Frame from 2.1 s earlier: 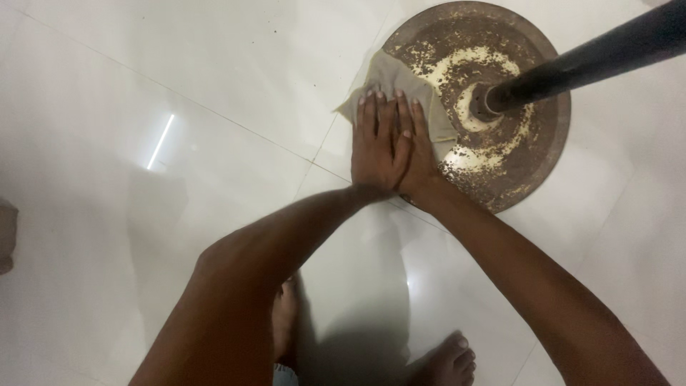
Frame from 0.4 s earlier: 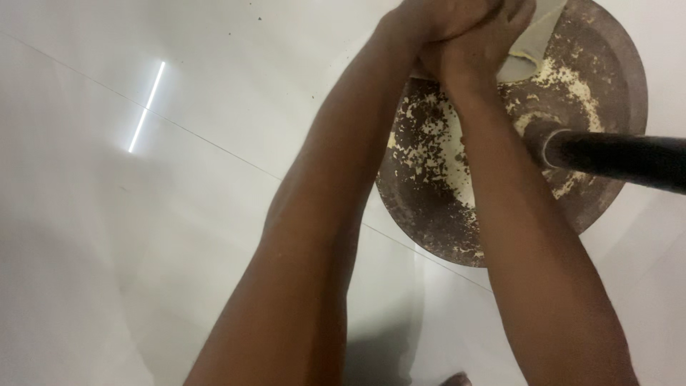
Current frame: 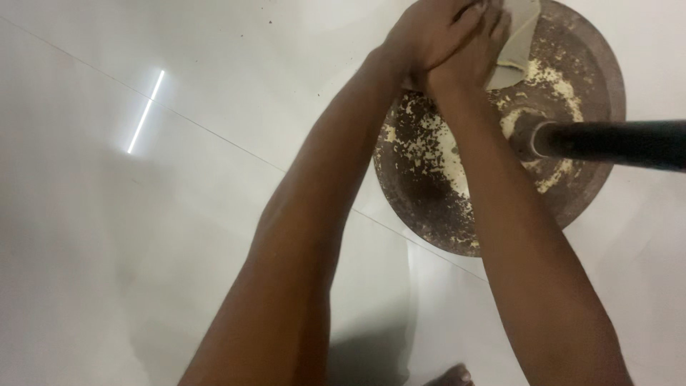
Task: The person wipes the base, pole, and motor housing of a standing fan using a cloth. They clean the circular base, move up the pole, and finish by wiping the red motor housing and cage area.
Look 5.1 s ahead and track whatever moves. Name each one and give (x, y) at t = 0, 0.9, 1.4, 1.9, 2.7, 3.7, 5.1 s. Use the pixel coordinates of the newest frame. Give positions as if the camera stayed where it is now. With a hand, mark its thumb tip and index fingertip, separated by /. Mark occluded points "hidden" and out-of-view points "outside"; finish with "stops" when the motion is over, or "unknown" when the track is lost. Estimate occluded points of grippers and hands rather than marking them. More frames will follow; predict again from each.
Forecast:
beige cleaning cloth: (507, 43) (424, 101) (405, 148) (399, 177) (399, 222) (437, 274) (524, 286)
right hand: (412, 39)/outside (366, 159)/(393, 98) (369, 210)/(381, 156) (367, 243)/(369, 190) (376, 277)/(375, 237) (440, 330)/(426, 292) (517, 284)/(531, 281)

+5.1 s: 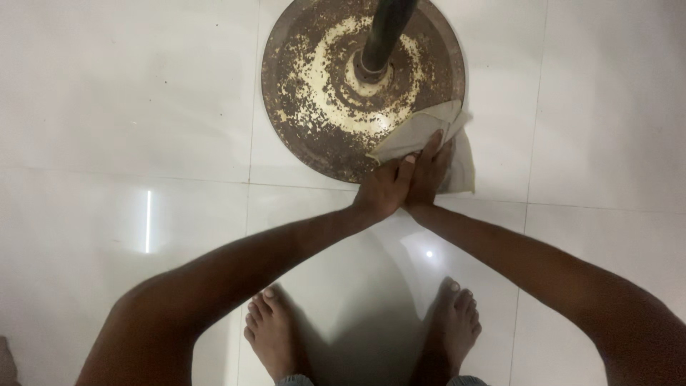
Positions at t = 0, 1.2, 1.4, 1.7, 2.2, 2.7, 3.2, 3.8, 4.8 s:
beige cleaning cloth: (427, 139) (461, 72) (456, 89) (437, 116) (429, 120) (457, 95) (475, 44) outside (464, 36)
left hand: (411, 164)/(407, 161) (461, 128)/(455, 95) (460, 139)/(454, 108) (452, 155)/(451, 117) (438, 170)/(446, 134) (467, 121)/(471, 96) (495, 73)/(492, 43) (474, 19)/outside (466, 82)/(461, 43)
right hand: (425, 142)/(443, 134) (437, 88)/(458, 60) (411, 119)/(440, 89) (397, 153)/(441, 120) (391, 155)/(413, 133) (411, 116)/(400, 110) (467, 69)/(455, 53) (456, 2)/outside (462, 60)/(458, 21)

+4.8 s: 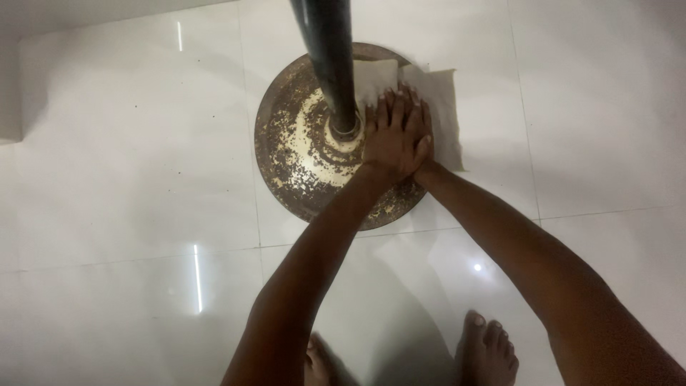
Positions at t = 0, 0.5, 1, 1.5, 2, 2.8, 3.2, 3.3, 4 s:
beige cleaning cloth: (413, 99) (398, 123) (387, 144) (379, 161) (354, 174) (337, 169) (339, 180) (335, 180) (322, 176)
left hand: (428, 137)/(415, 101) (415, 172)/(406, 133) (405, 195)/(395, 154) (396, 215)/(381, 173) (371, 220)/(337, 181) (331, 184)/(303, 154) (326, 161)/(308, 130) (322, 151)/(308, 121) (324, 152)/(316, 120)
right hand: (415, 123)/(401, 90) (391, 154)/(392, 128) (373, 175)/(380, 142) (352, 201)/(352, 164) (333, 238)/(318, 190) (337, 181)/(358, 146) (331, 166)/(343, 108) (324, 162)/(343, 106) (319, 164)/(354, 129)

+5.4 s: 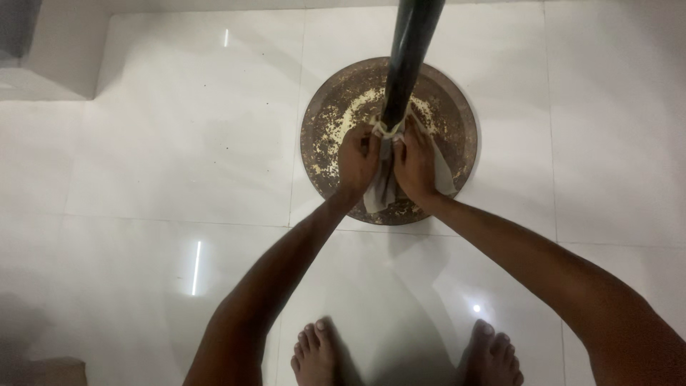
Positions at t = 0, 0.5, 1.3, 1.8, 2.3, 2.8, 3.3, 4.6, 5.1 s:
beige cleaning cloth: (387, 163) (384, 143) (386, 89) (385, 104) (387, 112) (387, 105) (406, 49) outside outside
left hand: (374, 133)/(376, 129) (371, 112)/(379, 98) (383, 87)/(369, 44) (401, 104)/(383, 71) (404, 117)/(389, 87) (402, 110)/(390, 83) (433, 60)/(400, 11) outside outside
right hand: (399, 140)/(404, 119) (393, 126)/(389, 114) (378, 88)/(382, 75) (368, 110)/(378, 98) (371, 111)/(381, 102) (394, 99)/(385, 93) (417, 36)/(396, 30) outside outside

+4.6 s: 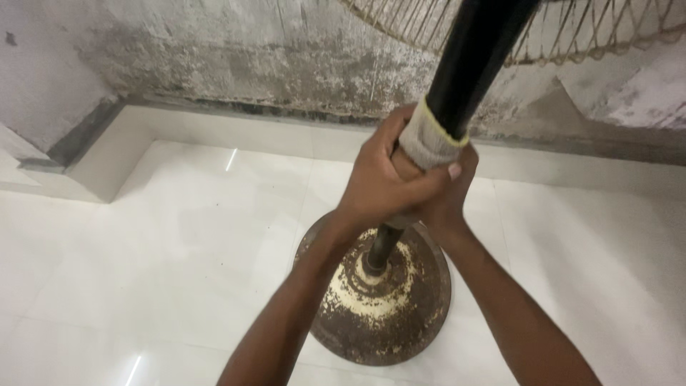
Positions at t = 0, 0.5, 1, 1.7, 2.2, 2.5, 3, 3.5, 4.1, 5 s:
beige cleaning cloth: (431, 142) (409, 181) (397, 212) (416, 185) (473, 15) outside (456, 89) (415, 159) (399, 192) (383, 232)
left hand: (452, 177)/(436, 114) (428, 203)/(418, 153) (414, 232)/(403, 195) (441, 208)/(425, 174) (529, 49)/(489, 10) (556, 26)/outside (493, 114)/(451, 56) (438, 176)/(410, 131) (417, 208)/(396, 167) (399, 241)/(384, 211)
right hand: (399, 153)/(416, 133) (388, 189)/(398, 178) (381, 216)/(387, 208) (417, 177)/(403, 175) (450, 60)/(443, 76) (438, 36)/(446, 67) (417, 101)/(425, 114) (404, 157)/(404, 164) (382, 197)/(391, 191) (375, 239)/(379, 231)

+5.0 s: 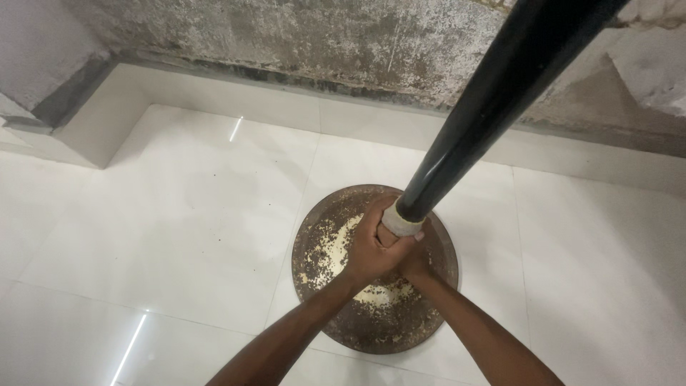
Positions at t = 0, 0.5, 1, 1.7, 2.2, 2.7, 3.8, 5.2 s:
beige cleaning cloth: (400, 223) (395, 232) (405, 231) (444, 199) (424, 213) (403, 232) (398, 250) (511, 166)
left hand: (420, 237)/(405, 200) (413, 251)/(400, 217) (425, 260)/(413, 223) (471, 240)/(440, 180) (445, 246)/(425, 193) (420, 247)/(408, 212) (418, 267)/(402, 236) (567, 228)/(501, 141)
right hand: (387, 228)/(393, 220) (389, 231)/(390, 226) (417, 220)/(397, 217) (410, 202)/(428, 186) (403, 213)/(415, 204) (393, 235)/(397, 228) (402, 243)/(392, 240) (484, 161)/(494, 140)

